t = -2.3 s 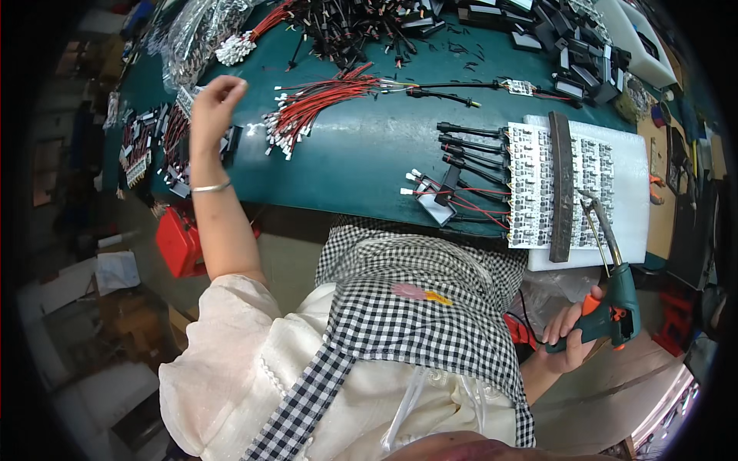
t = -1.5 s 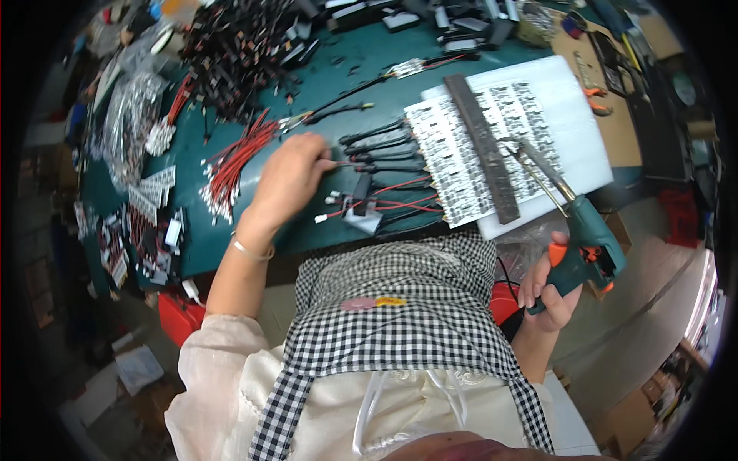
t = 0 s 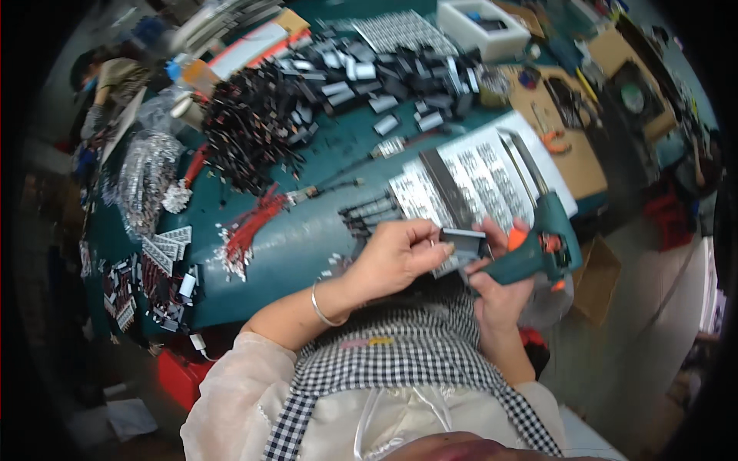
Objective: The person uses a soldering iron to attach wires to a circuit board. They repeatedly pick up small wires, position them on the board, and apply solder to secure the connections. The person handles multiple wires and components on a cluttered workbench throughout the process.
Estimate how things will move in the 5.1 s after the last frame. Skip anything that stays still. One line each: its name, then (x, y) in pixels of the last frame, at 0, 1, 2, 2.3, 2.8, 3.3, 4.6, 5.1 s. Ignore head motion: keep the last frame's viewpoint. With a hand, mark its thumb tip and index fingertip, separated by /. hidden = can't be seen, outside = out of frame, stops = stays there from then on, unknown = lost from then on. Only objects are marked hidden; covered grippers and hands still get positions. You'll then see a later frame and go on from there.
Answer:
green soldering gun with orange trigger: (549, 228) (541, 229) (494, 248) (526, 256) (521, 276) (508, 270) (502, 258) (508, 266)
red and black wire with white plug: (435, 241) (460, 267) (418, 238) (408, 231) (400, 227) stops
small black plastic housing: (464, 243) (476, 277) (434, 284) hidden hidden hidden hidden hidden
left hand: (447, 248)/(428, 257) (444, 271)/(441, 274) (443, 270)/(445, 267) (401, 230)/(398, 228) stops
right hand: (469, 273)/(515, 219) (482, 287)/(510, 230) (439, 301)/(465, 245) (469, 305)/(495, 253) (497, 318)/(502, 276) (483, 322)/(486, 283) (481, 306)/(486, 276) (484, 314)/(494, 281)

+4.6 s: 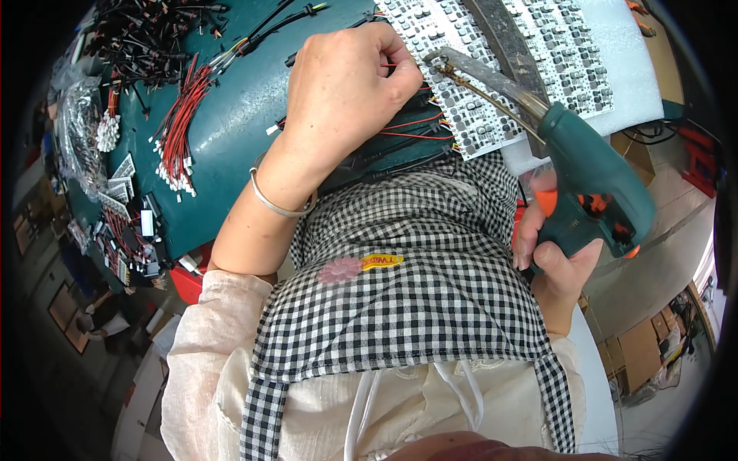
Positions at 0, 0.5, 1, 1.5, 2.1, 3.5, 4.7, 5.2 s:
green soldering gun with orange trigger: (583, 161) (589, 178) (576, 175) (627, 171) (624, 134) (647, 151) (661, 127) (688, 156)
red and black wire with white plug: (390, 66) (390, 72) (393, 72) hidden hidden (347, 89) stops
small black plastic housing: hidden hidden hidden hidden outside outside (529, 144) (572, 156)
left hand: (404, 66)/(395, 65) (405, 70)/(393, 69) (404, 69)/(394, 70) (405, 66)/(393, 65) (383, 95)/(381, 81) (128, 104)/(127, 89) (471, 170)/(491, 164) (477, 160)/(480, 142)
right hand: (543, 246)/(547, 173) (544, 259)/(555, 184) (516, 262)/(536, 198) (587, 257)/(581, 160) (590, 209)/(583, 128) (604, 235)/(602, 140) (554, 185)/(605, 103) (610, 208)/(639, 120)

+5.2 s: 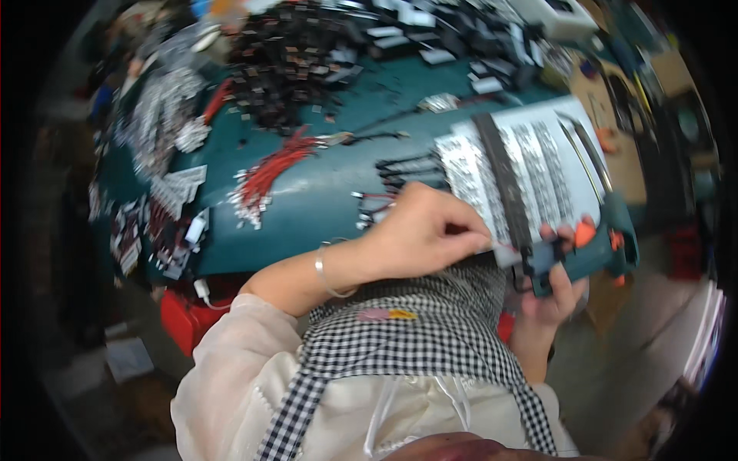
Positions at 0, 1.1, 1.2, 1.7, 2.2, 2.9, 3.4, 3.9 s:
green soldering gun with orange trigger: (615, 225) (596, 231) (595, 230) (599, 230) (579, 226) (566, 236) (558, 259) (548, 246)
red and black wire with white plug: (498, 245) (502, 255) (502, 254) (500, 251) (494, 253) (493, 227) (454, 194) (426, 174)
small black plastic housing: (542, 256) (514, 265) (513, 264) (516, 258) (464, 266) hidden hidden hidden
left hand: (478, 243)/(480, 234) (486, 252)/(479, 252) (485, 252)/(478, 250) (488, 251)/(481, 248) (498, 265)/(506, 257) (491, 228)/(486, 225) (441, 177)/(433, 173) (439, 174)/(430, 173)
right hand: (557, 269)/(583, 217) (546, 273)/(568, 219) (546, 272)/(568, 219) (544, 269)/(570, 216) (502, 275)/(547, 216) (485, 267)/(535, 219) (525, 306)/(536, 255) (516, 296)/(529, 252)

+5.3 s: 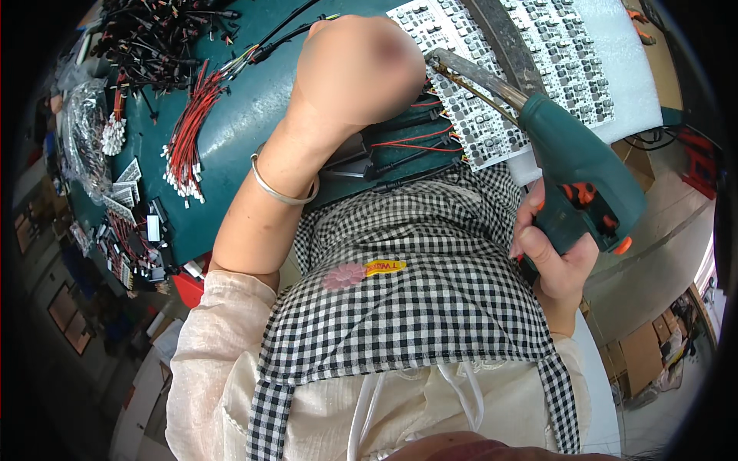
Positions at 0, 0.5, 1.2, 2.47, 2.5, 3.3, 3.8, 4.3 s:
green soldering gun with orange trigger: (571, 150) (625, 148) (605, 147) (613, 135) (613, 135) (644, 164) (646, 157) (650, 163)
red and black wire with white plug: hidden hidden (389, 59) hidden hidden (369, 102) (360, 80) (360, 80)
small black plastic housing: hidden hidden hidden hidden hidden (297, 132) (297, 114) (297, 114)
left hand: (402, 60)/(398, 58) (407, 57)/(399, 56) (404, 54)/(400, 52) (404, 55)/(399, 51) (404, 55)/(398, 51) (310, 123)/(303, 104) (186, 115)/(180, 119) (109, 143)/(118, 133)
right hand: (521, 226)/(539, 189) (577, 230)/(577, 158) (558, 234)/(569, 158) (567, 224)/(569, 150) (571, 225)/(570, 148) (598, 243)/(600, 156) (602, 234)/(601, 150) (604, 230)/(606, 150)

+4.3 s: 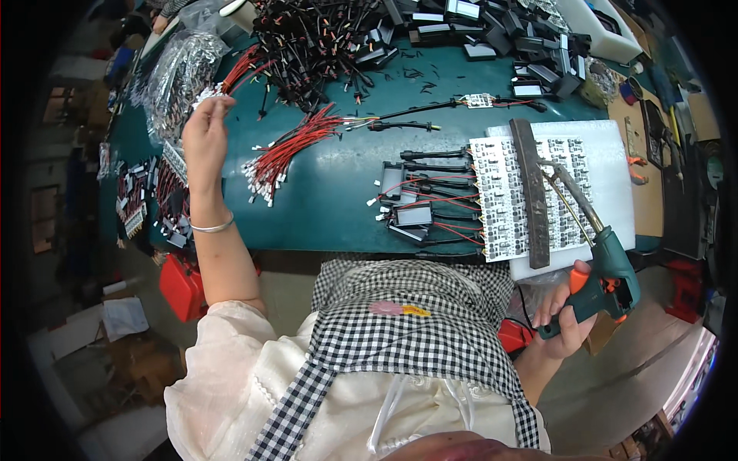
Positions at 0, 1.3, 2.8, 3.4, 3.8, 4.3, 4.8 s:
green soldering gun with orange trigger: (609, 263) (618, 245) (600, 263) (615, 260) (612, 259) (610, 256) (606, 261)
red and black wire with white plug: hidden (539, 206) (502, 278) (524, 281) (521, 284) (521, 280) (533, 285)
small black plastic housing: hidden (519, 217) (512, 298) (549, 283) (543, 284) (540, 287) (524, 285)
left hand: (222, 104)/(232, 103) (515, 247)/(531, 193) (483, 278)/(493, 273) (502, 279)/(509, 276) (502, 278)/(506, 279) (505, 275)/(508, 274) (519, 284)/(531, 269)
right hand: (570, 306)/(580, 258) (563, 263)/(585, 225) (535, 310)/(567, 251) (569, 297)/(589, 248) (564, 298)/(585, 246) (562, 300)/(582, 245) (533, 299)/(579, 246)

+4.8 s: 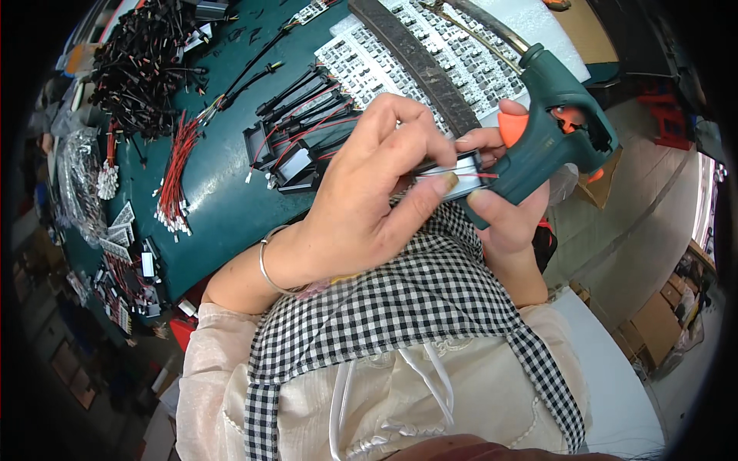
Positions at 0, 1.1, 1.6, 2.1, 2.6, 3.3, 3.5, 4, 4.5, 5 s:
green soldering gun with orange trigger: (556, 101) (537, 112) (496, 108) (477, 103) (493, 92) (520, 84) (538, 75) (520, 83) (505, 91) (487, 89)
red and black wire with white plug: (461, 174) (305, 78) (311, 83) (317, 84) (318, 81) (313, 71) (335, 79) (338, 81) (312, 73) (314, 73)
left hand: (442, 181)/(447, 155) (320, 72)/(309, 73) (324, 78)/(314, 82) (325, 78)/(316, 80) (325, 76)/(318, 79) (327, 73)/(321, 71) (325, 75)/(321, 69) (329, 83)/(333, 70) (327, 73)/(318, 69) (328, 72)/(321, 69)
right hand: (475, 191)/(510, 98) (485, 205)/(491, 122) (472, 186)/(472, 130) (448, 187)/(457, 141) (459, 177)/(470, 134) (481, 169)/(493, 111) (489, 171)/(506, 111) (487, 166)/(495, 116) (472, 179)/(484, 122) (461, 169)/(478, 117)

